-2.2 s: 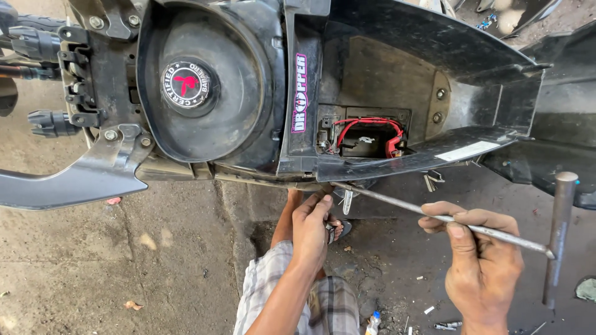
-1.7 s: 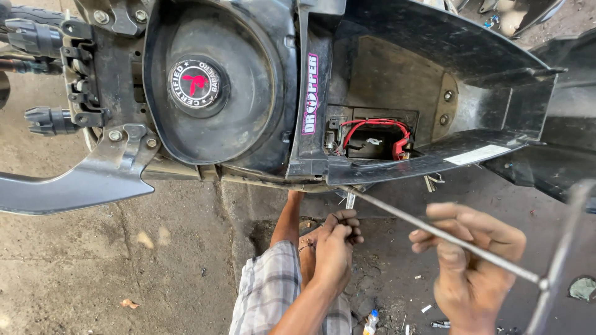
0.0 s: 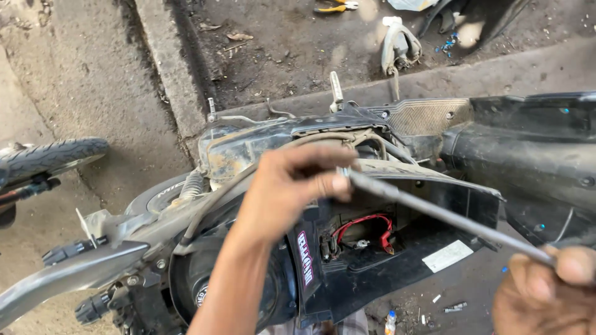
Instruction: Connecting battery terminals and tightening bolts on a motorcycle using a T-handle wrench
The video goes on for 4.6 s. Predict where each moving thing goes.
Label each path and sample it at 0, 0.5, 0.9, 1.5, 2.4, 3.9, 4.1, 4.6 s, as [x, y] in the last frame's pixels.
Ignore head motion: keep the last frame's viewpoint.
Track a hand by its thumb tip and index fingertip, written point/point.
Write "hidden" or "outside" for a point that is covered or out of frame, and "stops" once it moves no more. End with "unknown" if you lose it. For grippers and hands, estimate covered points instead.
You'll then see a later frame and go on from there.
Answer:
metal T-handle wrench: [470, 226] [468, 200] [453, 189] [432, 205] [435, 187] [422, 202] [425, 219] [428, 228]
left hand: [350, 180]/[354, 160] [321, 154]/[334, 156] [304, 152]/[334, 153] [315, 163]/[337, 150] [300, 226]/[301, 189] [293, 227]/[298, 192] [295, 226]/[299, 192] [508, 302]/[512, 323]
right hand: [589, 275]/[567, 271] [472, 191]/[468, 191] [444, 185]/[439, 182] [416, 198]/[431, 195] [442, 183]/[446, 177] [470, 230]/[429, 191] [419, 235]/[462, 222] [444, 224]/[453, 233]

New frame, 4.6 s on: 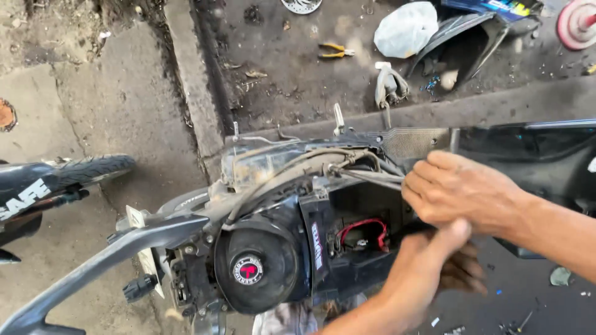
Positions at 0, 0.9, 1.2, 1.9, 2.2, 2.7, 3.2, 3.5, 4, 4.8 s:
metal T-handle wrench: [410, 189] outside outside [427, 333] [424, 329] [419, 326] [421, 324] [427, 334] [417, 328] [424, 328]
left hand: [455, 219]/[461, 238] outside [382, 300]/[384, 304] [402, 311]/[405, 313] [410, 315]/[416, 320] [406, 305]/[416, 317] [405, 304]/[412, 313] [406, 306]/[411, 313] [403, 304]/[408, 311] outside
right hand: [420, 185]/[426, 191] outside outside [439, 334]/outside outside outside outside outside outside outside/[443, 326]

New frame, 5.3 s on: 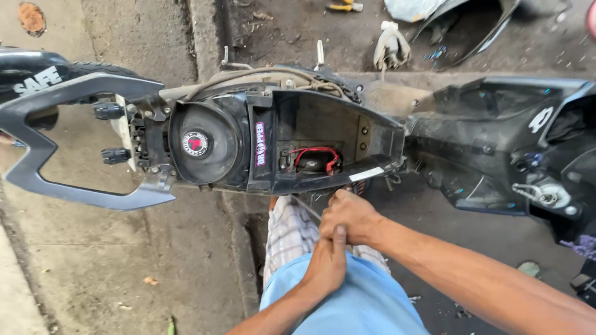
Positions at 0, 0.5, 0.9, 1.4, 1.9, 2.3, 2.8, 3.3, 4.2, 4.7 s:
metal T-handle wrench: [319, 218] [323, 229] [414, 193] [395, 153] [376, 144] [385, 148] [390, 152] [398, 152] [391, 150] [395, 144]
left hand: [338, 228]/[346, 228] [327, 233]/[325, 250] [423, 173]/[403, 183] [402, 138]/[390, 152] [387, 130]/[380, 143] [395, 136]/[388, 145] [392, 138]/[384, 147] [396, 139]/[388, 145] [396, 140]/[386, 148] [387, 145]/[393, 143]
right hand: [332, 226]/[337, 234] [338, 236]/[340, 234] [422, 205]/[426, 193] [406, 162]/[404, 151] [383, 153]/[371, 140] [397, 160]/[393, 145] [406, 155]/[421, 168] [389, 177]/[400, 146] [393, 153]/[402, 152] [415, 126]/[414, 147]

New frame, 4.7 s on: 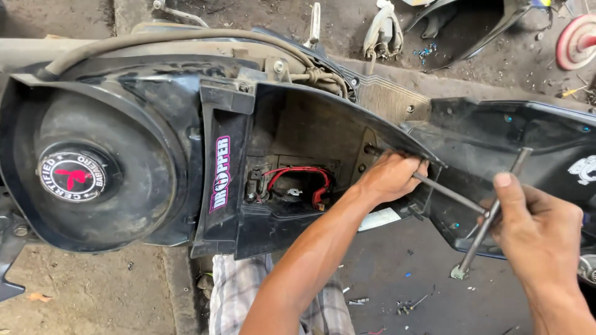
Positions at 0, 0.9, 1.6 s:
metal T-handle wrench: [441, 189] [429, 184] [459, 194]
left hand: [416, 181]/[424, 178] [418, 200]/[412, 169] [473, 270]/[451, 274]
right hand: [502, 181]/[487, 210] [447, 206]/[438, 190] [518, 244]/[498, 189]

